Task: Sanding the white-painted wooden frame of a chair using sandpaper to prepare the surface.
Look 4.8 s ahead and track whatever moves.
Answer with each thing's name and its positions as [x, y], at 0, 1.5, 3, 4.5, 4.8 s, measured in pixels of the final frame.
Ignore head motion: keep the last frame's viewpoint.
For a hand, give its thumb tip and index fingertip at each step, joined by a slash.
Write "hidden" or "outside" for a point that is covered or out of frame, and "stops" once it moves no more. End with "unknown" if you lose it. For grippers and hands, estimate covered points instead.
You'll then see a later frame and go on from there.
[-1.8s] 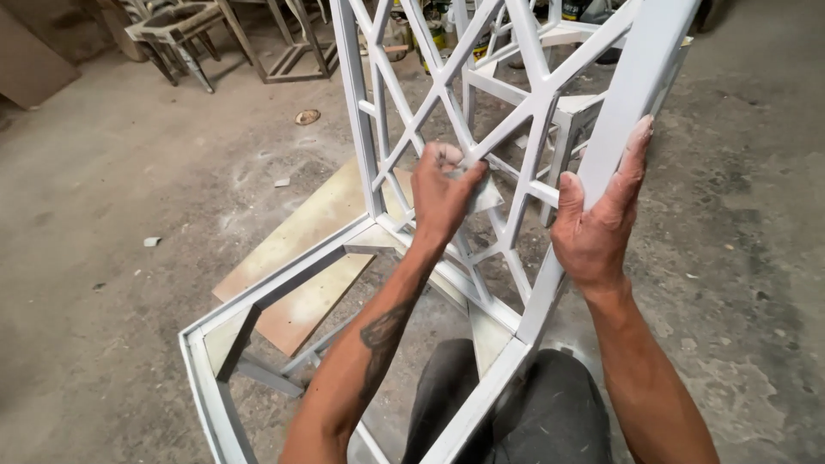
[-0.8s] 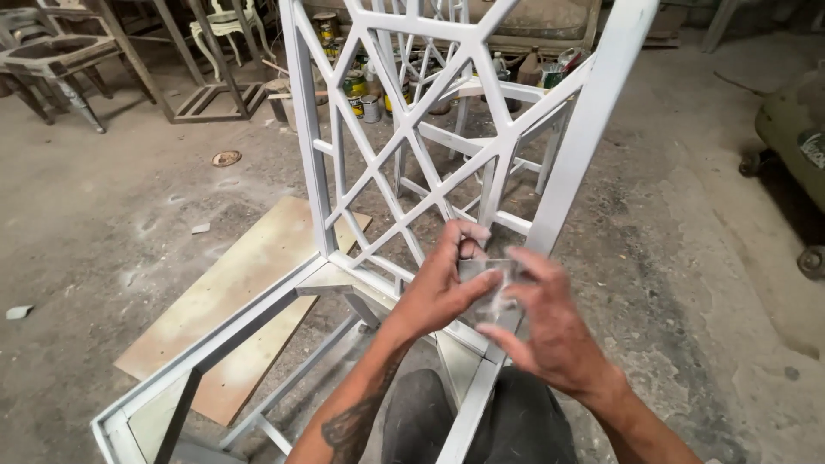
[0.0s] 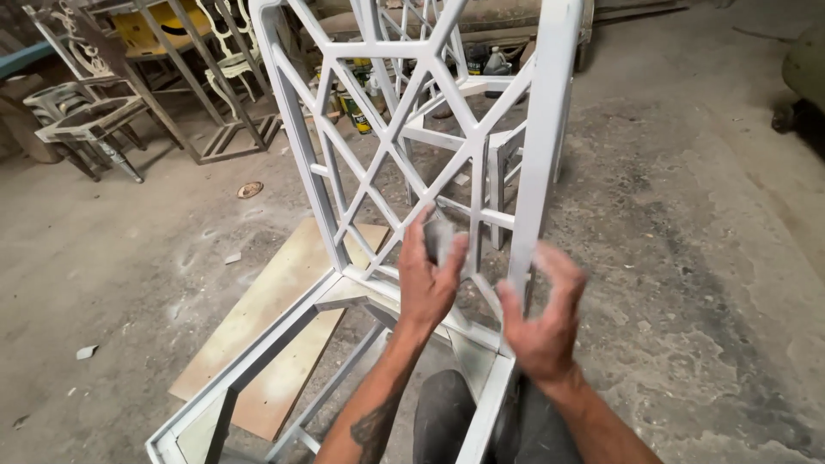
small grey sandpaper piece: [440, 237] [467, 226] [482, 149] [451, 91] [443, 136]
left hand: [464, 236]/[433, 204] [479, 247]/[488, 231] [486, 173]/[496, 144] [466, 192]/[452, 153] [456, 186]/[444, 163]
right hand: [500, 281]/[540, 252] [499, 270]/[531, 249] [502, 272]/[530, 255] [483, 107]/[454, 96] [464, 176]/[429, 168]

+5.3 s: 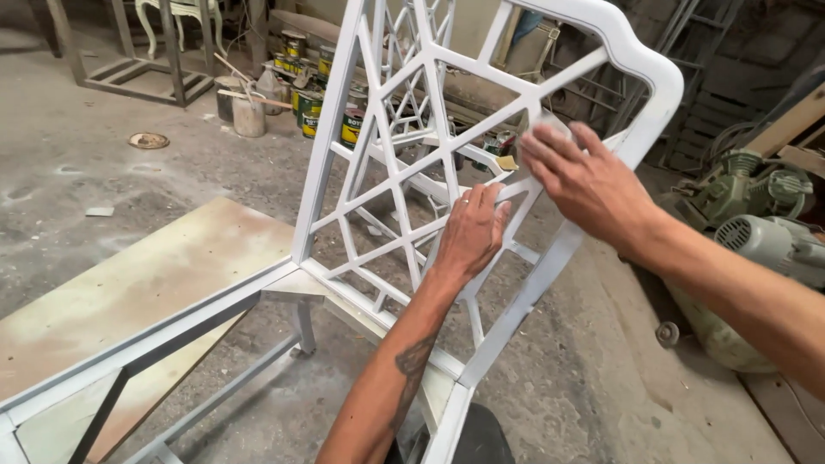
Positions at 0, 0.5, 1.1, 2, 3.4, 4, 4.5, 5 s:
small grey sandpaper piece: [549, 129] [548, 142] [550, 157] [546, 111] [514, 116] [525, 102] [562, 78] [580, 74]
right hand: [558, 177]/[527, 156] [561, 193]/[527, 168] [554, 207]/[523, 177] [546, 153]/[522, 121] [520, 149]/[511, 112] [530, 138]/[519, 101] [564, 116]/[555, 77] [595, 119]/[577, 72]

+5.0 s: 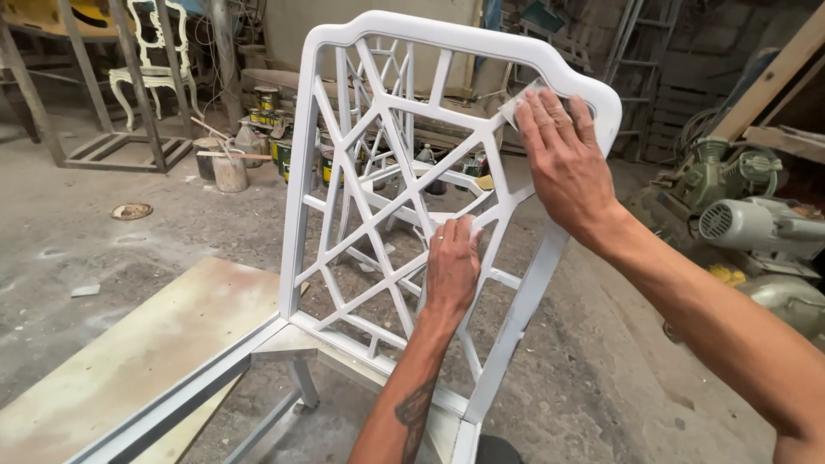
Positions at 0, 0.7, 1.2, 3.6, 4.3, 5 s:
small grey sandpaper piece: [522, 106] [505, 111] [511, 101] hidden [424, 402] [400, 319]
right hand: [544, 144]/[519, 104] [519, 136]/[506, 108] [526, 143]/[504, 102] [453, 280]/[441, 266] [434, 390]/[426, 384] [533, 199]/[578, 185]

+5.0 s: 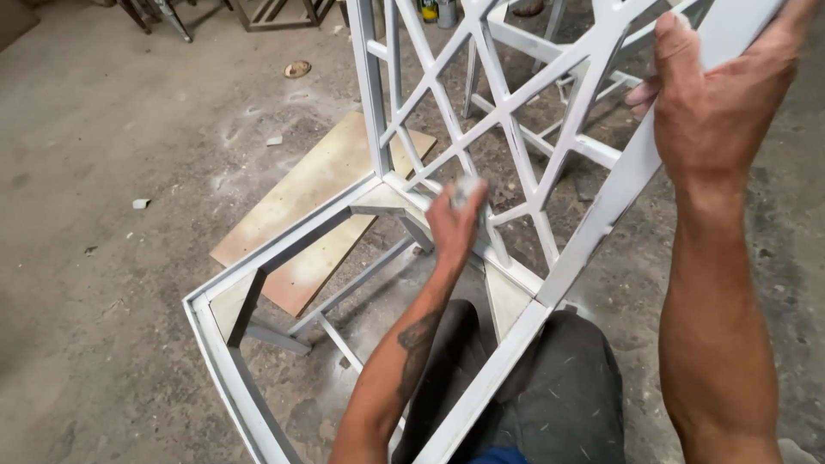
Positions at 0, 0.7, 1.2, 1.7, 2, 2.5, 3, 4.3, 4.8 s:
small grey sandpaper piece: [464, 192] [455, 166] [456, 163] [485, 231] [477, 243] [475, 227] [468, 175] [449, 188] [464, 161]
left hand: [483, 186]/[475, 184] [472, 163]/[466, 165] [472, 161]/[476, 172] [477, 224]/[475, 246] [490, 222]/[481, 256] [484, 215]/[471, 223] [496, 133]/[474, 147] [488, 137]/[462, 140] [475, 136]/[492, 143]
right hand: [673, 4]/outside [673, 10]/outside [667, 12]/outside [487, 251]/[522, 246] [449, 259]/[474, 250] [456, 236]/[471, 227] [473, 172]/[474, 176] [453, 186]/[472, 175] [466, 153]/[459, 141]

